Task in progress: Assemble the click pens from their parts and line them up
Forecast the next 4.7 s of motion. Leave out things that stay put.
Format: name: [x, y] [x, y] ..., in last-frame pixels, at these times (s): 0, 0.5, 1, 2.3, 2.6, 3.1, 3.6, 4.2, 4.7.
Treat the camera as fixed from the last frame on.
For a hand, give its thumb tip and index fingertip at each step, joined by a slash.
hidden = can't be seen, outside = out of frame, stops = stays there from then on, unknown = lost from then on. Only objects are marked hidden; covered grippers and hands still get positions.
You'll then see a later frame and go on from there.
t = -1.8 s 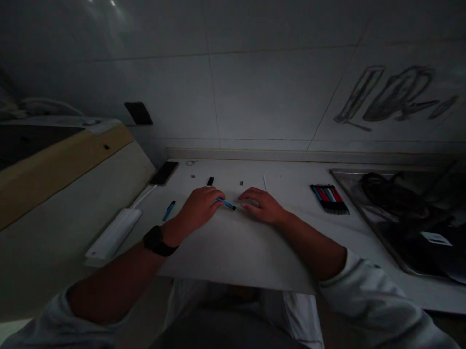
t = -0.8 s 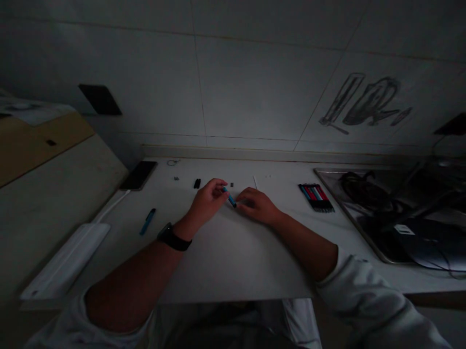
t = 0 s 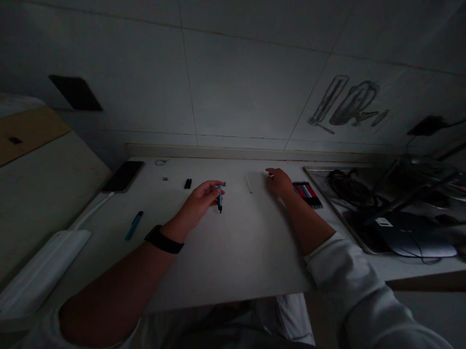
blue pen barrel: [220, 199] [219, 200] [219, 199] [223, 197] [225, 197] [232, 205] [240, 224] stops
left hand: [222, 189]/[222, 186] [223, 193]/[221, 186] [223, 194]/[220, 184] [227, 197]/[223, 191] [225, 194]/[217, 190] [225, 192]/[222, 192] [167, 179]/[167, 168] [177, 173]/[177, 172] [176, 163]/[174, 168]
right hand: [271, 178]/[266, 171] [268, 180]/[266, 180] [269, 183]/[267, 183] [245, 183]/[244, 181] [249, 183]/[247, 181] [237, 209]/[234, 207] [247, 226]/[244, 223] [232, 211]/[229, 205] [201, 187]/[193, 181]

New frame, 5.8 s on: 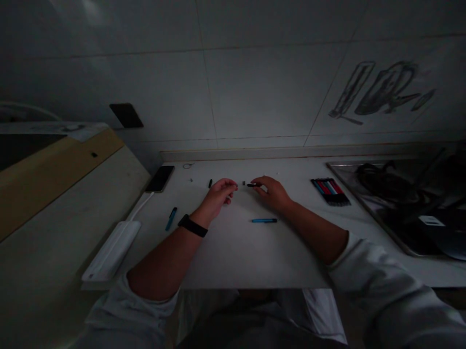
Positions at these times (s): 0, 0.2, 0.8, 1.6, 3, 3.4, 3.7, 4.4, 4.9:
black pen grip section: [252, 185] [251, 185] [248, 190] [246, 190] [237, 185] [237, 184] [237, 184] [244, 190] [246, 191]
left hand: [237, 187]/[234, 186] [239, 190]/[236, 188] [242, 192]/[239, 191] [242, 192]/[239, 191] [236, 189]/[236, 190] [235, 188]/[235, 188] [236, 188]/[235, 189] [241, 193]/[241, 193] [243, 196]/[243, 195]

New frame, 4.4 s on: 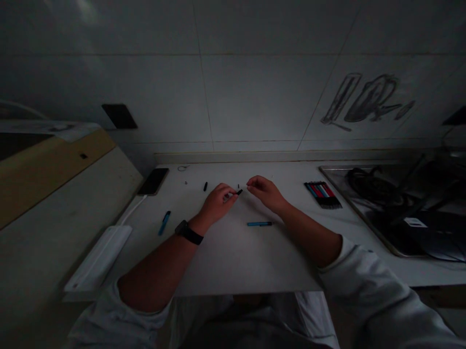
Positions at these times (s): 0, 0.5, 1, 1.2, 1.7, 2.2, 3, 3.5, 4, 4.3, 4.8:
white ink refill: hidden hidden hidden hidden [262, 184] [262, 184] [264, 193] [250, 191] [248, 198] [249, 190] [247, 193]
right hand: [248, 188]/[248, 186] [246, 191]/[248, 189] [246, 191]/[248, 189] [246, 191]/[246, 190] [270, 175]/[267, 173] [269, 190]/[266, 189] [268, 199]/[265, 200] [253, 192]/[250, 194] [248, 199]/[244, 196] [252, 193]/[250, 187] [249, 194]/[248, 193]

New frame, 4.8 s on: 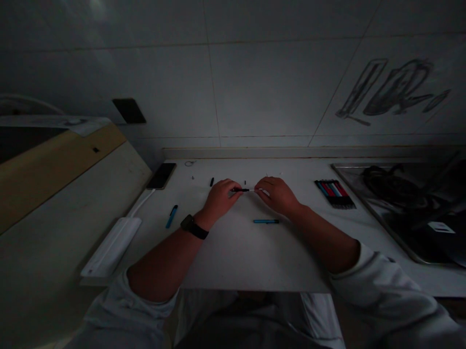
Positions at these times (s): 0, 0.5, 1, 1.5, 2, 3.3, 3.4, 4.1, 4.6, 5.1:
blue pen barrel: [266, 221] [258, 222] [262, 184] [267, 180] [262, 186] [257, 192] stops
black pen grip section: [243, 190] [237, 183] [237, 181] [240, 183] [241, 187] [244, 191] stops
white ink refill: [253, 190] [249, 179] [250, 176] [253, 181] [250, 187] hidden hidden hidden hidden hidden
left hand: [241, 192]/[241, 191] [235, 187]/[235, 186] [235, 185]/[234, 184] [236, 187]/[237, 185] [239, 190]/[239, 188] [243, 195]/[243, 190] stops
right hand: [256, 191]/[255, 190] [261, 225]/[263, 220] [263, 181]/[263, 181] [263, 183]/[262, 182] [259, 188]/[256, 187] [254, 193]/[251, 192] stops

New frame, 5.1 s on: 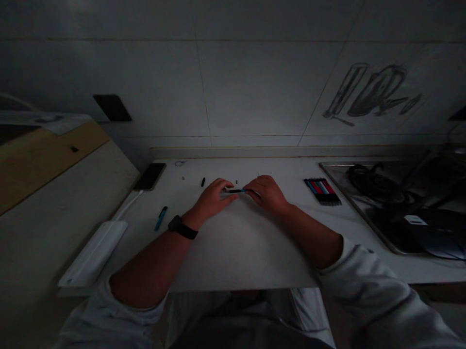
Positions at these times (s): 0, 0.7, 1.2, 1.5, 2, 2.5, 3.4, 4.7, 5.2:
blue pen barrel: [247, 191] [241, 173] [242, 175] [245, 181] [244, 183] [245, 183] [245, 183] [265, 177] [277, 169]
black pen grip section: [235, 191] [226, 179] [227, 179] [231, 183] [229, 186] [232, 185] [232, 187] [262, 191] [273, 183]
silver pen tip: hidden hidden hidden hidden hidden hidden hidden [259, 199] [269, 191]
left hand: [235, 194]/[233, 190] [223, 181]/[222, 183] [223, 182]/[223, 184] [226, 186]/[226, 186] [230, 190]/[228, 186] [228, 185]/[228, 186] [229, 188]/[228, 188] [231, 195]/[233, 173] [232, 197]/[239, 189]
right hand: [245, 193]/[242, 191] [256, 177]/[257, 168] [255, 179]/[256, 172] [252, 182]/[251, 180] [252, 183]/[251, 183] [253, 183]/[252, 182] [252, 183]/[252, 181] [267, 167]/[270, 164] [280, 160]/[284, 157]

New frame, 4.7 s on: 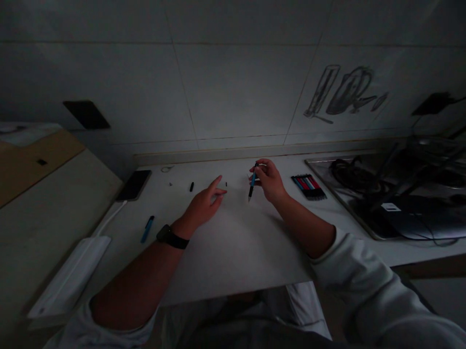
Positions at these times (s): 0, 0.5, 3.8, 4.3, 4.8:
blue pen barrel: [253, 177] [265, 169] [301, 188] [295, 185] [295, 185]
black pen grip section: [250, 192] [261, 183] hidden [303, 195] [303, 195]
silver pen tip: [249, 200] [258, 190] hidden hidden hidden
left hand: [221, 198]/[222, 176] [222, 200]/[229, 191] [226, 204]/[231, 198] stops
right hand: [254, 167]/[258, 164] [267, 159]/[270, 156] [292, 180]/[290, 176] [291, 171]/[288, 167] [242, 210]/[238, 210]

